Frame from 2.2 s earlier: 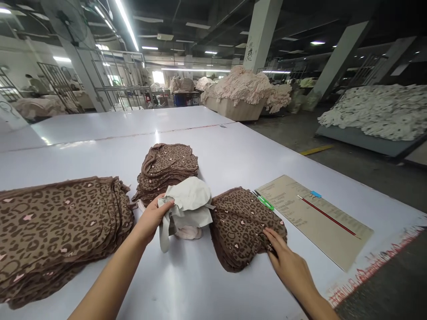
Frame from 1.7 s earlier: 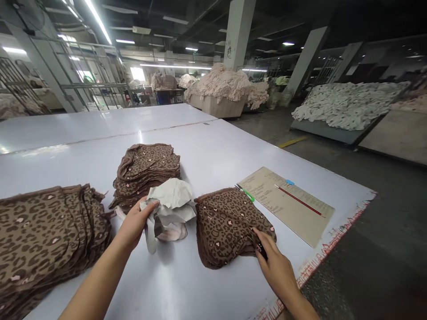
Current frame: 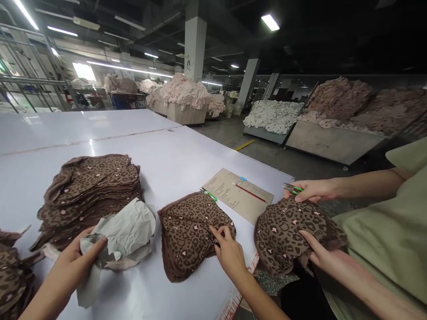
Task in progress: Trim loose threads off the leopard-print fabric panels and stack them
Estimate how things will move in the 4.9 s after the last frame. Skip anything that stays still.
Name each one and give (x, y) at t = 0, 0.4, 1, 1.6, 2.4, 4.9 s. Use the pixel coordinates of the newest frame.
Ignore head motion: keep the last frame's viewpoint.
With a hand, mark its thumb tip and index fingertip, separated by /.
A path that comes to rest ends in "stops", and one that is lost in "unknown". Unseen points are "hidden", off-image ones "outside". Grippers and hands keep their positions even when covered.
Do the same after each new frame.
crumpled pale grey sheet: (123, 236) (126, 234) (120, 225) (119, 234) (129, 202) (136, 239)
left hand: (109, 233)/(106, 230) (114, 229)/(110, 228) (101, 221)/(99, 205) (103, 219)/(104, 210) (108, 195)/(110, 184) (141, 246)/(140, 228)

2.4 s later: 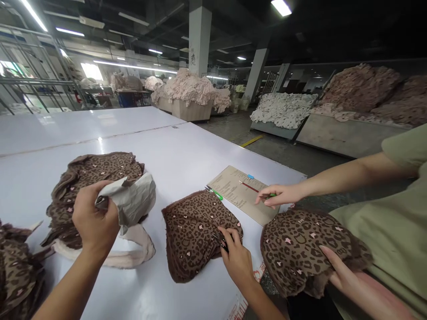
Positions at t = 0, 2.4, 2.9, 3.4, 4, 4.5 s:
crumpled pale grey sheet: (132, 201) (141, 237) (143, 236) (143, 234) (146, 236) (154, 223)
black thread snips: (223, 244) hidden hidden hidden hidden (225, 196)
stack of leopard-print panels: (197, 233) (197, 233) (197, 233) (197, 233) (204, 229) (206, 208)
left hand: (109, 194)/(111, 183) (146, 245)/(145, 226) (143, 248)/(142, 227) (137, 259)/(133, 235) (144, 247)/(143, 226) (149, 225)/(153, 221)

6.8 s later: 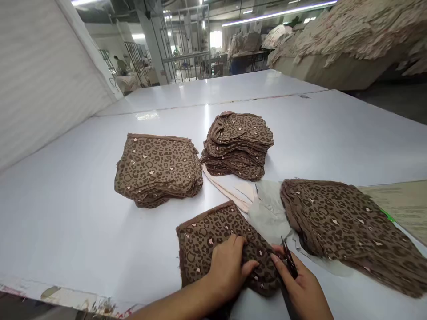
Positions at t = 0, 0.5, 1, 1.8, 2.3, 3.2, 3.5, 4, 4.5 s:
black thread snips: (288, 257) (288, 258) (293, 273) (279, 290) (279, 290) (278, 285) (277, 288) (273, 286) (271, 285)
leopard-print fabric panel: (220, 244) (222, 244) (226, 247) stops
left hand: (255, 263)/(247, 246) (256, 259)/(253, 255) (257, 262)/(255, 259) (256, 269)/(259, 273) (255, 270)/(257, 273) (253, 267)/(257, 268) (255, 268)/(259, 271) (255, 272)/(257, 276) (255, 272)/(258, 277)
right hand: (272, 255)/(269, 246) (276, 256)/(272, 248) (294, 281)/(283, 272) (281, 287)/(274, 309) (277, 285)/(273, 311) (277, 284)/(275, 307) (275, 285)/(273, 312) (272, 282)/(266, 305) (270, 280)/(269, 304)

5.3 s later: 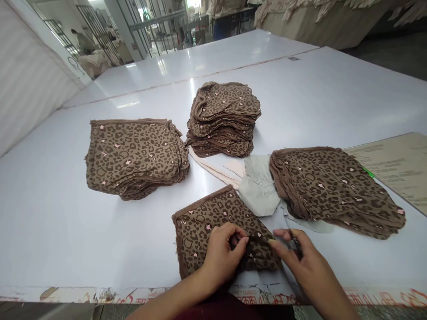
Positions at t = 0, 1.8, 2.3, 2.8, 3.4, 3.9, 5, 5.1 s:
black thread snips: (294, 244) hidden hidden (264, 220) (281, 233) (267, 261) (275, 257) (273, 258)
leopard-print fabric panel: (217, 229) (332, 178) stops
leopard-print fabric panel: (133, 152) (133, 152) (132, 151) (207, 227) (215, 229) stops
left hand: (244, 239)/(245, 244) (219, 191)/(221, 180) (157, 162)/(160, 159) (234, 232)/(236, 233) (247, 245)/(247, 244) (246, 244)/(246, 245) (246, 243)/(246, 231) (243, 240)/(244, 242)

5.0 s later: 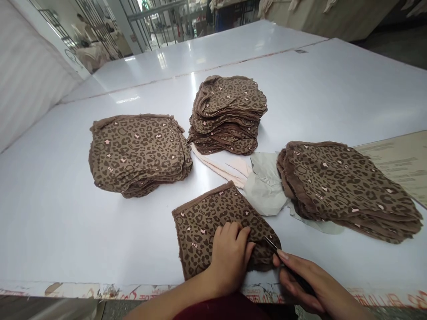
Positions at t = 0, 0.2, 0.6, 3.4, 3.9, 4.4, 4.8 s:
black thread snips: (282, 259) (280, 259) (273, 260) outside (365, 191) (315, 214) (280, 230)
leopard-print fabric panel: (218, 228) (218, 227) (218, 228) (359, 169) (347, 175) stops
leopard-print fabric panel: (137, 148) (137, 148) (137, 148) (137, 148) (137, 146) (189, 201) (213, 225)
left hand: (250, 242)/(250, 231) (247, 240)/(248, 242) (248, 242)/(251, 244) (268, 227)/(267, 216) (157, 159)/(158, 152) (215, 215)/(217, 215) (249, 240)/(242, 224)
right hand: (278, 252)/(287, 283) (278, 252)/(280, 280) (270, 251)/(265, 269) outside/(413, 161) unknown

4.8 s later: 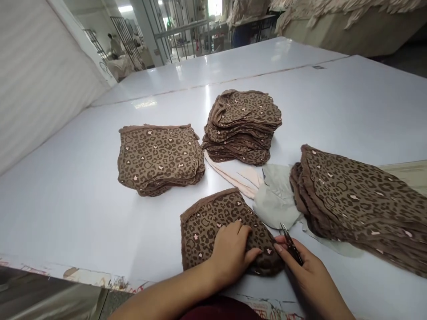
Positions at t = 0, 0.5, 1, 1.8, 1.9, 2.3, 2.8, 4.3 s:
black thread snips: (291, 244) (291, 248) (287, 265) (276, 267) (276, 266) (279, 270) (283, 275) (286, 254)
left hand: (258, 252)/(251, 234) (254, 244)/(255, 244) (258, 251)/(257, 244) (255, 247)/(258, 250) (256, 248)/(258, 252) (258, 251)/(260, 253) (260, 252)/(262, 255) (252, 248)/(255, 251)
right hand: (277, 244)/(274, 241) (280, 245)/(278, 241) (287, 265)/(278, 269) (276, 263)/(269, 280) (276, 260)/(268, 279) (275, 259)/(270, 278) (275, 259)/(272, 277) (274, 248)/(270, 245)

